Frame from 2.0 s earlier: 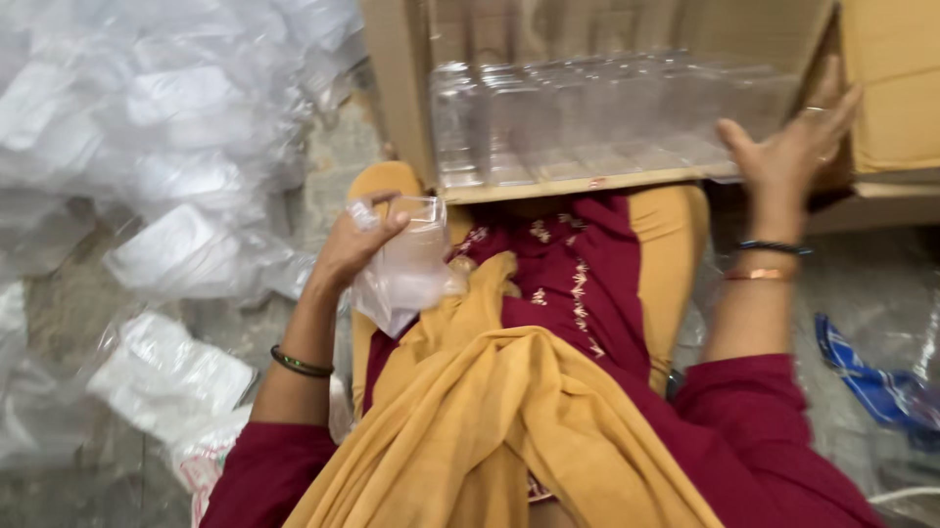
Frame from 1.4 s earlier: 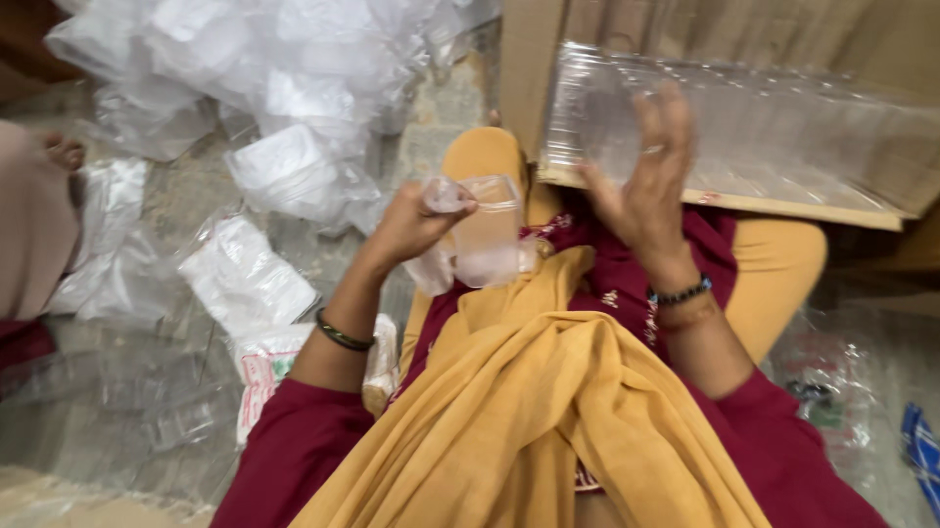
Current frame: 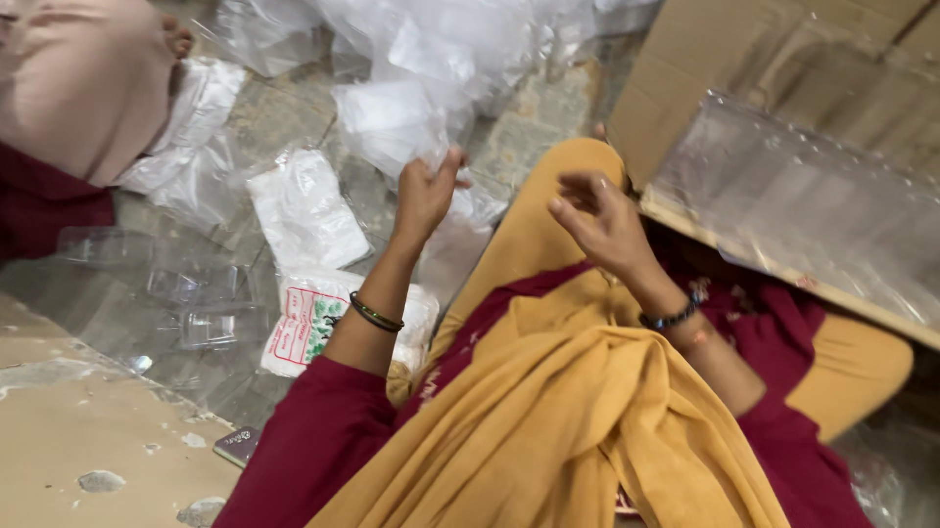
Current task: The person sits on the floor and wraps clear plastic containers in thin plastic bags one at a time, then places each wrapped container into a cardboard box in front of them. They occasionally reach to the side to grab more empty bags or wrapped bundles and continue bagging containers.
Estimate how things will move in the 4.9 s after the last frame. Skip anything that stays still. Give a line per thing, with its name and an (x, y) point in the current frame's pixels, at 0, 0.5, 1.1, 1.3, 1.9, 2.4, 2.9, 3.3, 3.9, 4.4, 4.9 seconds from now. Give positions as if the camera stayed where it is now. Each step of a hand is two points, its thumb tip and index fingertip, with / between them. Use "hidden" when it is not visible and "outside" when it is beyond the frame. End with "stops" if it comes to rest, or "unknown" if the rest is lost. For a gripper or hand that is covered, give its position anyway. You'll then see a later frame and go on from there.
bunch of thin clear plastic bags: (446, 242) (587, 178) (634, 232) (645, 248) (659, 266) (710, 166) (581, 185) (503, 308) (416, 100) (574, 210) (626, 245)
clear plastic container in thin bag: hidden hidden hidden hidden hidden (715, 244) (599, 252) (583, 274) (442, 58) (475, 50) (475, 50)
left hand: (457, 152)/(460, 165) (594, 114)/(609, 120) (664, 193)/(660, 183) (675, 202)/(664, 208) (685, 234)/(686, 232) (752, 175)/(762, 172) (619, 191)/(631, 197) (582, 239)/(593, 258) (449, 11)/(389, 24) (594, 111)/(604, 118) (680, 172)/(665, 178)
right hand: (553, 204)/(565, 179) (614, 206)/(640, 164) (707, 191)/(692, 206) (730, 200)/(704, 210) (764, 232)/(733, 237) (858, 225)/(861, 214) (684, 231)/(664, 237) (632, 202)/(624, 219) (600, 206)/(605, 200) (637, 168)/(631, 153) (711, 196)/(703, 196)

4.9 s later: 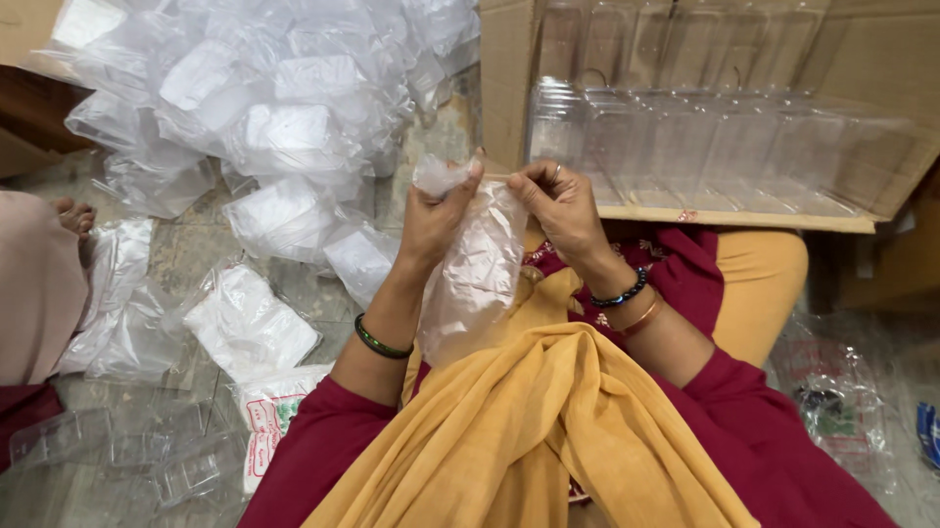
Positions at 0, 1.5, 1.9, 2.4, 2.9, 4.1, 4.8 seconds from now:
bunch of thin clear plastic bags: (470, 249) (479, 190) (477, 193) (459, 199) (411, 301) (430, 345) (411, 303)
clear plastic container in thin bag: hidden (557, 142) (546, 147) (547, 160) (458, 231) (421, 269) (396, 184)
left hand: (480, 170)/(475, 179) (532, 131)/(522, 111) (548, 140)/(543, 123) (530, 143)/(529, 118) (439, 217)/(442, 205) (435, 244)/(439, 247) (389, 233)/(413, 261)
right hand: (518, 179)/(514, 182) (599, 115)/(597, 108) (585, 122)/(585, 122) (592, 116)/(588, 123) (499, 216)/(485, 225) (443, 290)/(410, 226) (378, 184)/(430, 175)

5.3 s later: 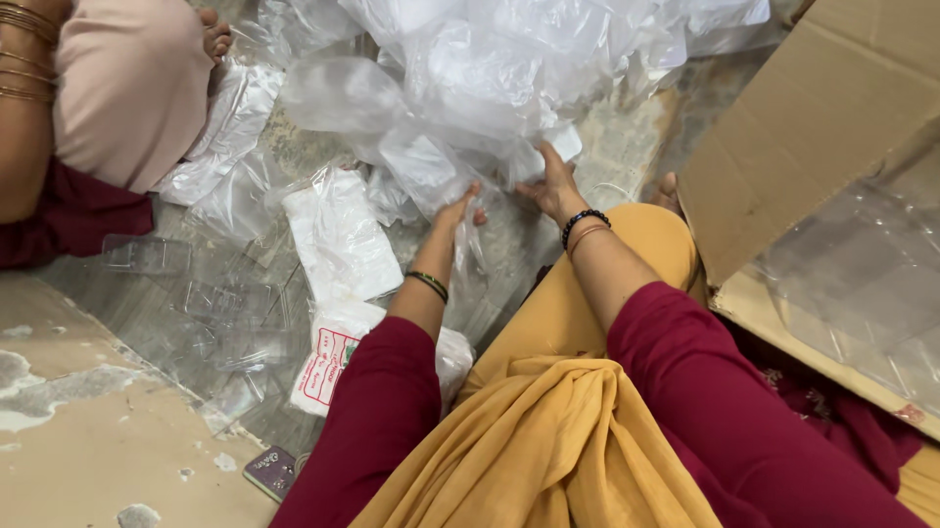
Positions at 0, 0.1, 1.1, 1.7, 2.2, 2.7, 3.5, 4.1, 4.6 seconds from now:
bunch of thin clear plastic bags: (467, 257) (462, 227) (465, 168) (496, 213) (484, 216) (439, 115) (495, 244) (505, 121) (392, 226)
clear plastic container in thin bag: (426, 164) (407, 152) hidden hidden hidden hidden hidden hidden hidden
bagged whitish plastic container: (345, 95) (313, 89) hidden hidden hidden hidden hidden hidden hidden
heap of bagged plastic containers: (514, 51) (509, 34) outside outside outside outside outside outside outside
left hand: (489, 158)/(490, 190) (482, 142)/(485, 182) (450, 50)/(446, 66) (490, 134)/(489, 139) (461, 105)/(464, 103) outside/(431, 69) (505, 152)/(481, 140) (501, 35)/(468, 56) (398, 144)/(356, 163)
right hand: (531, 117)/(558, 141) (534, 95)/(536, 112) (530, 98)/(545, 102) (603, 97)/(667, 17) (595, 36)/(656, 0) outside (566, 100)/(639, 62) (572, 76)/(631, 96) (570, 69)/(609, 103)

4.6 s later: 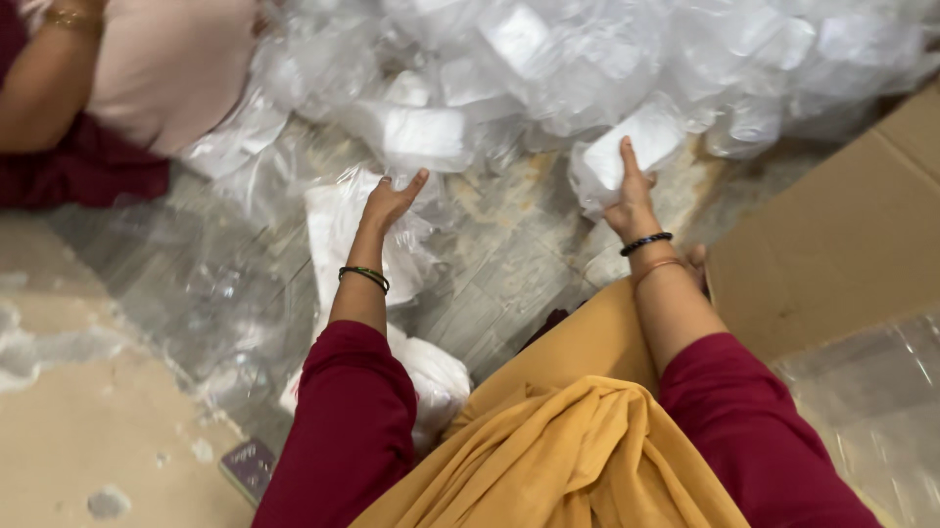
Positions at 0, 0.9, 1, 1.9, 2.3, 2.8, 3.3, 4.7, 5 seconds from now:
bunch of thin clear plastic bags: (411, 242) (568, 144) (577, 145) (707, 363) (828, 282) (824, 282) outside (675, 463) (651, 443)
heap of bagged plastic containers: (587, 66) outside outside (604, 45) stops
clear plastic container: hidden hidden hidden hidden hidden hidden hidden (877, 503) (814, 441)
left hand: (435, 165)/(386, 171) (572, 17)/(588, 38) (582, 14)/(593, 45) (833, 329)/(825, 323) outside/(904, 203) outside/(889, 197) outside (813, 474)/(774, 421) (774, 442)/(754, 394)
right hand: (625, 128)/(653, 163) (672, 60)/(674, 121) (665, 69)/(684, 117) outside outside outside unknown

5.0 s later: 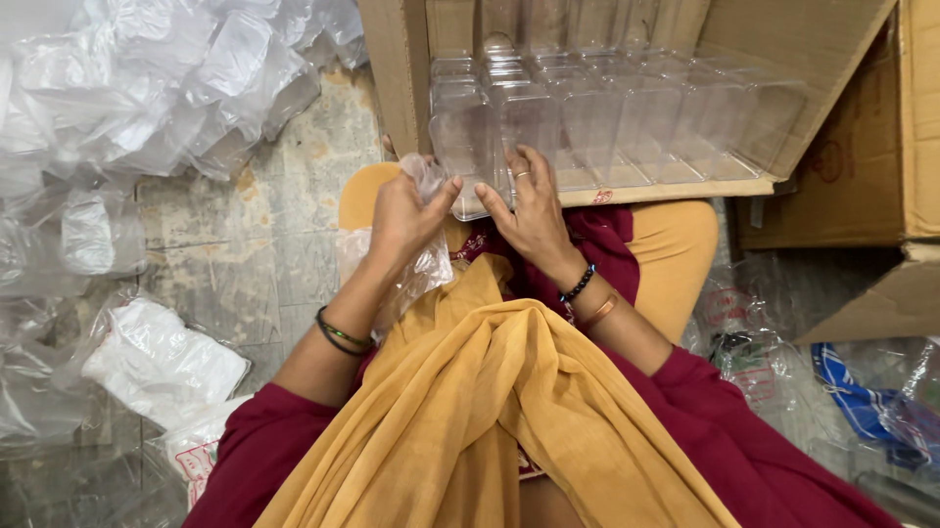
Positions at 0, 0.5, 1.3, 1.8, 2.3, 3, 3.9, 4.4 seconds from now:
bunch of thin clear plastic bags: (411, 257) (412, 261) (379, 126) (485, 48) (444, 94) (428, 201) (395, 306) (397, 317)
row of clear plastic containers: (566, 22) (566, 22) (566, 22) (575, 3) (658, 49) (601, 152) (582, 154) (577, 154)
left hand: (456, 181)/(435, 169) (457, 192)/(442, 189) (415, 61)/(414, 66) (527, 4)/(487, 7) (545, 52)/outside (534, 161)/(501, 123) (438, 258)/(424, 240) (450, 271)/(435, 247)
right hand: (485, 194)/(514, 147) (475, 201)/(501, 174) (657, 39)/(686, 17) (632, 7)/outside unknown

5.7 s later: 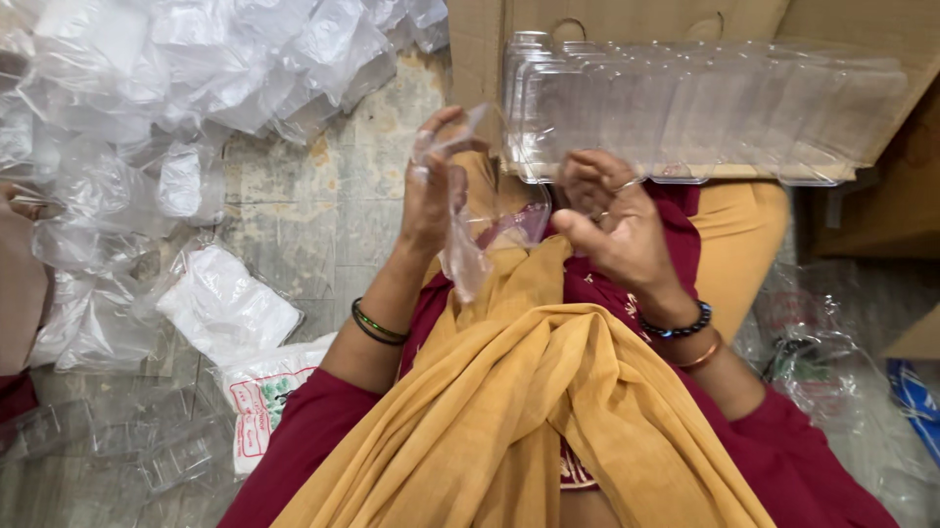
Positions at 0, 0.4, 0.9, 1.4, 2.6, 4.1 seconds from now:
bunch of thin clear plastic bags: (458, 235) (469, 248) (469, 256) (469, 247) (492, 256) (529, 245)
clear plastic container: (507, 183) (513, 178) (510, 185) (517, 194) (545, 216) (602, 219)
left hand: (428, 155)/(448, 110) (481, 174)/(485, 120) (490, 182)/(486, 131) (512, 199)/(480, 141) (552, 210)/(545, 153) (584, 224)/(573, 168)
right hand: (559, 219)/(574, 155) (545, 233)/(560, 170) (541, 241)/(549, 177) (529, 255)/(535, 186) (581, 251)/(596, 191) (640, 247)/(679, 202)

